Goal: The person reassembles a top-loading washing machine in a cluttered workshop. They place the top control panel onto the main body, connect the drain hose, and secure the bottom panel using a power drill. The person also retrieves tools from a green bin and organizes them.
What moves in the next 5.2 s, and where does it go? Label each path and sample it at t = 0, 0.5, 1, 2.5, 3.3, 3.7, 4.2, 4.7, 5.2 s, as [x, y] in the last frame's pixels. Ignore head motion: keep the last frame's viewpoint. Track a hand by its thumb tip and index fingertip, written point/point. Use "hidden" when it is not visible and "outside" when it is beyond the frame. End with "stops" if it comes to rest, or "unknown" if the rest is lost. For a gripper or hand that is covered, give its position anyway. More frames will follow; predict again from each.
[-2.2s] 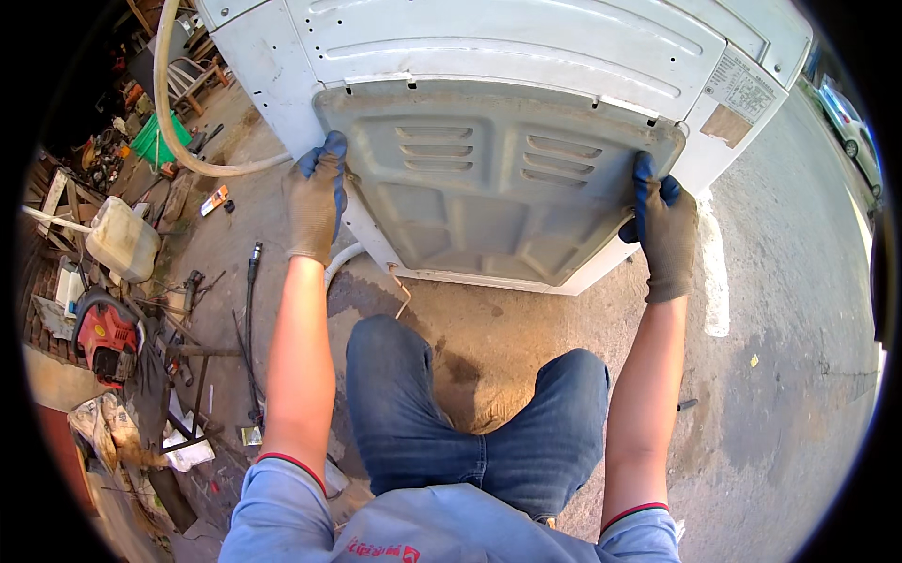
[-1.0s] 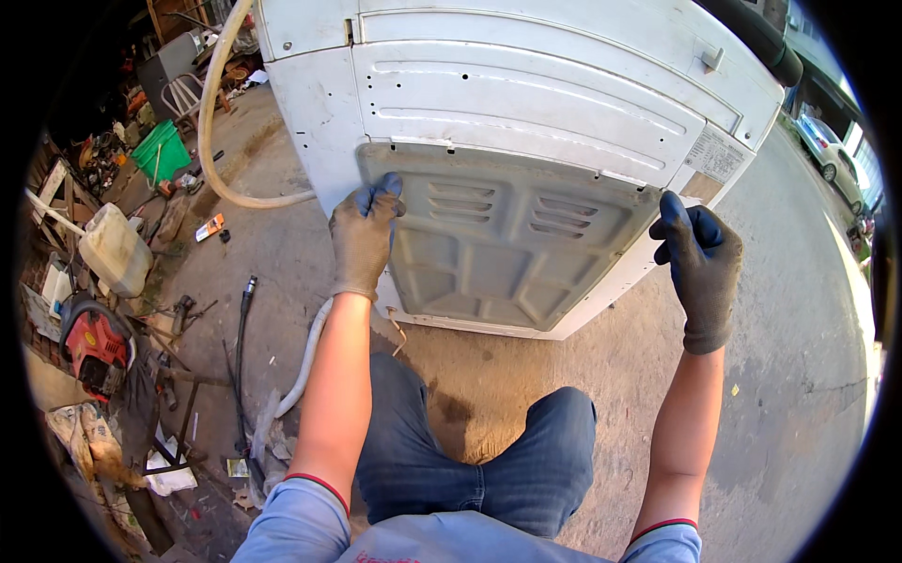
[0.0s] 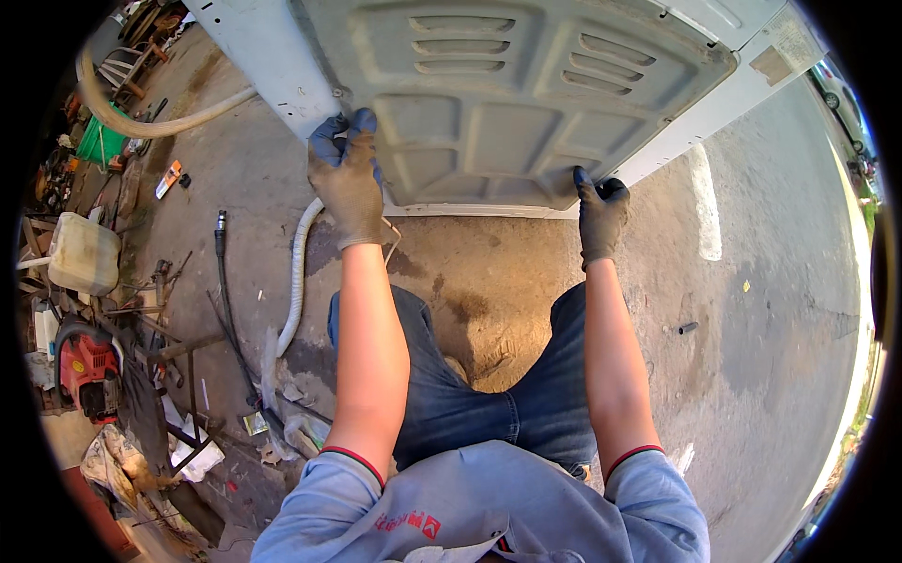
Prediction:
gray vented metal panel: [510, 106] [512, 105] [511, 99] [520, 90] stops
teal cordless drill: hidden hidden hidden hidden [817, 334] [648, 349] [610, 349] [612, 336] [619, 300]
left hand: [370, 114]/[354, 121] [368, 110]/[357, 123] [368, 111]/[356, 127] [435, 159]/[452, 186] [553, 230]/[565, 240] [600, 158]/[613, 165] [607, 134]/[633, 136] [613, 140]/[640, 141] [638, 110]/[673, 118]

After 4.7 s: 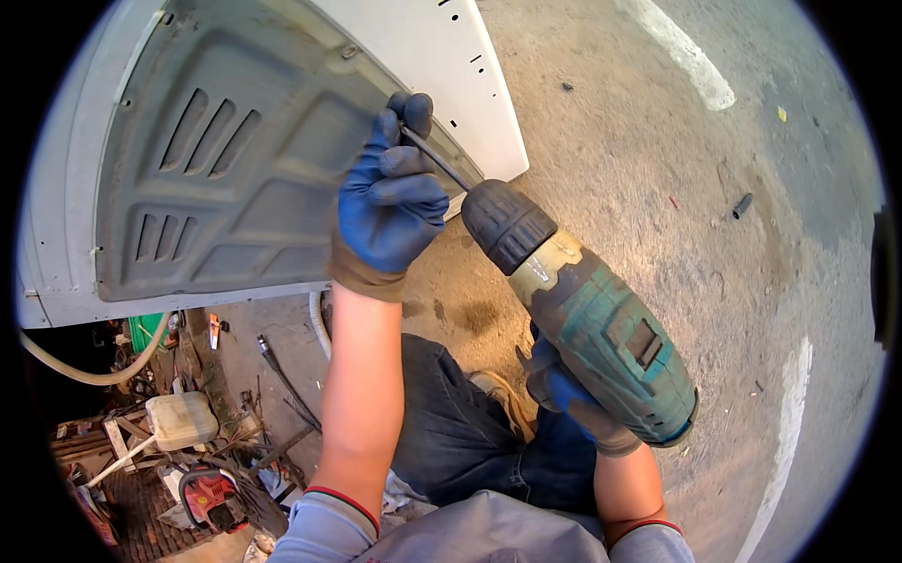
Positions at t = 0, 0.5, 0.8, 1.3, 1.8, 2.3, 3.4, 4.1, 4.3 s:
teal cordless drill: [589, 317] [559, 277] [547, 274] [541, 270] [548, 284] [552, 283] [556, 261] [479, 340] [392, 353]
left hand: [374, 120]/[394, 92] [346, 72]/[394, 26] [340, 70]/[380, 32] [349, 74]/[396, 26] [344, 75]/[379, 31] [385, 107]/[422, 85] [385, 225]/[410, 217] [238, 275]/[245, 261] [232, 285]/[242, 267]
right hand: [542, 396]/[558, 329] [500, 348]/[501, 303] [490, 344]/[496, 296] [473, 350]/[484, 296] [469, 373]/[490, 298] [472, 360]/[499, 293] [513, 314]/[560, 241] [453, 403]/[451, 343] [388, 423]/[401, 342]

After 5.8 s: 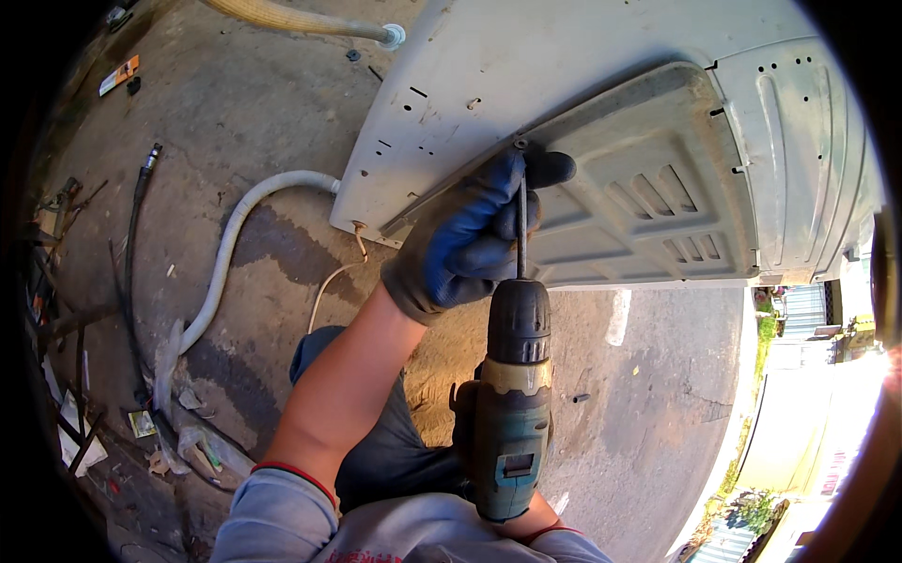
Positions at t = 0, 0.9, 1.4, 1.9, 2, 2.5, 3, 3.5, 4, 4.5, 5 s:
teal cordless drill: [510, 415] [467, 401] [458, 403] [426, 394] [432, 405] [588, 440] [568, 390] [524, 384] [531, 380] [529, 374] [528, 372]
left hand: [497, 151]/[558, 164] [492, 161]/[552, 190] [533, 263]/[529, 297] [500, 293]/[506, 294] [508, 294]/[511, 298] [523, 298]/[528, 301] [546, 292]/[542, 304] [538, 270]/[541, 278] [545, 271]/[548, 273] [552, 265]/[556, 267] [548, 264]/[551, 267]
right hand: [460, 400]/[464, 404] [502, 362]/[423, 361] [478, 355]/[407, 353] [381, 429]/[421, 357] [380, 438]/[412, 366] [545, 444]/[545, 416] [556, 400]/[554, 376] [515, 397]/[513, 371] [526, 388]/[523, 364] [525, 381]/[521, 355] [523, 376]/[519, 355]

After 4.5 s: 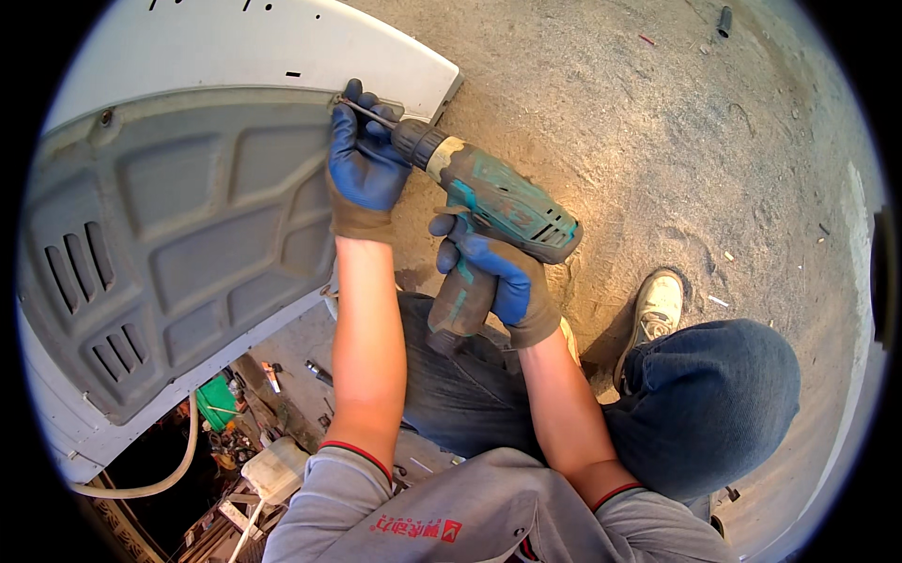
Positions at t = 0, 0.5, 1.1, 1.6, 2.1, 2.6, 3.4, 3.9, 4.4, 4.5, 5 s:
teal cordless drill: [496, 200] [490, 200] [498, 188] [500, 188] [484, 260] [438, 289] [420, 329] [424, 340] [416, 343] stops
left hand: [338, 110]/[354, 86] [341, 111]/[361, 88] [371, 158]/[387, 139] [347, 184]/[365, 174] [323, 222]/[336, 209] [316, 276]/[324, 264] [303, 290]/[310, 272] [309, 297]/[310, 279] stops
right hand: [473, 241]/[453, 202] [464, 238]/[450, 208] [471, 225]/[456, 194] [474, 229]/[464, 187] [481, 319]/[462, 263] [447, 333]/[426, 296] [436, 356]/[403, 306] [438, 339]/[406, 312] [429, 350]/[397, 316] [427, 353]/[399, 318] [423, 353]/[406, 326]

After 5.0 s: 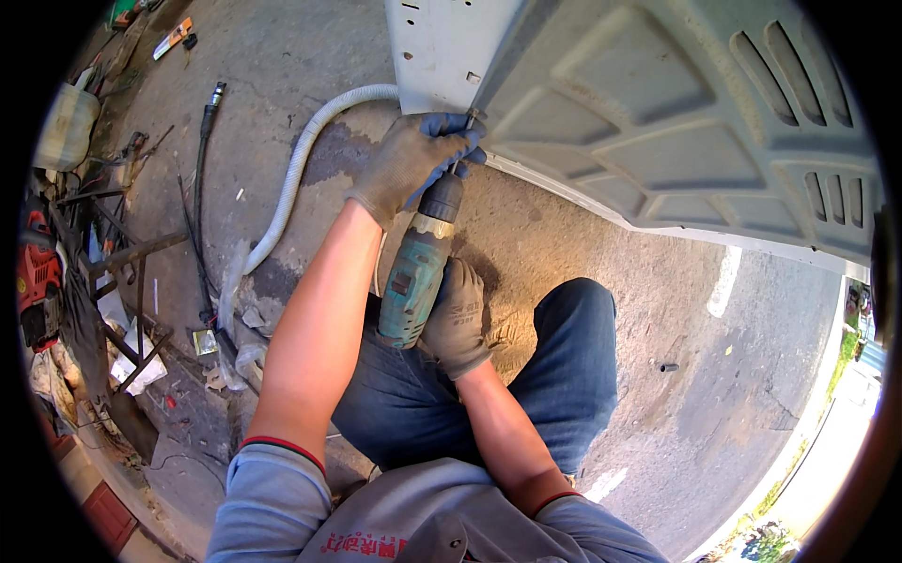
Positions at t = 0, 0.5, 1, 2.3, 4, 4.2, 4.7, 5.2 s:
teal cordless drill: [416, 274] [420, 274] hidden hidden hidden hidden outside hidden
left hand: [472, 136]/[481, 128] [473, 141]/[480, 134] [484, 143]/[473, 141] [180, 492]/[197, 484] unknown
right hand: [417, 289]/[441, 258] [415, 290]/[442, 261] [434, 287]/[469, 239] unknown

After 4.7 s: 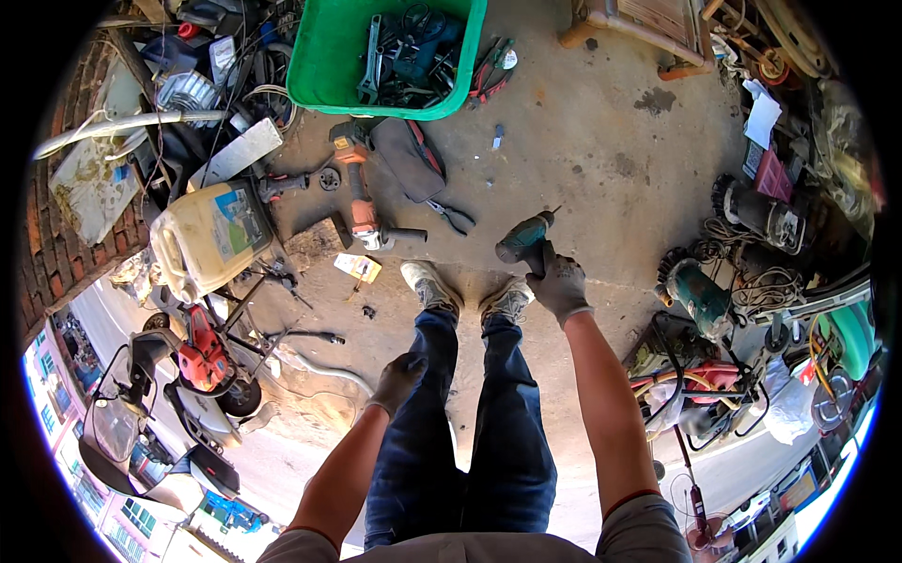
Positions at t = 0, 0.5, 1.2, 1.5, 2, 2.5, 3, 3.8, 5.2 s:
teal cordless drill: [526, 241] [384, 100] [390, 73] stops
green plastic bin: [388, 45] [388, 45] [404, 70] [397, 80] [390, 72] [372, 72] [371, 72] [390, 77] [457, 57]
dark-handled pliers: [451, 215] [451, 215] [451, 215] [458, 192] [479, 129] hidden hidden hidden hidden
bunch of red and green hand tools: [492, 70] [492, 70] [492, 70] [492, 70] [492, 70] [492, 76] [496, 83] [523, 77] hidden
left hand: [423, 362]/[419, 356] [326, 156]/[303, 140] [302, 99]/[292, 95] [293, 93]/[286, 91] [299, 107]/[284, 103] [275, 127]/[263, 123] [272, 134]/[262, 127] [291, 122]/[279, 117] [379, 200]/[369, 202]
right hand: [533, 278]/[549, 247] [436, 138]/[426, 85] [442, 215]/[453, 217] [455, 234]/[461, 219] [448, 147]/[470, 125] [476, 80]/[511, 77] [482, 89]/[511, 92] [524, 70]/[534, 64] [403, 176]/[418, 154]

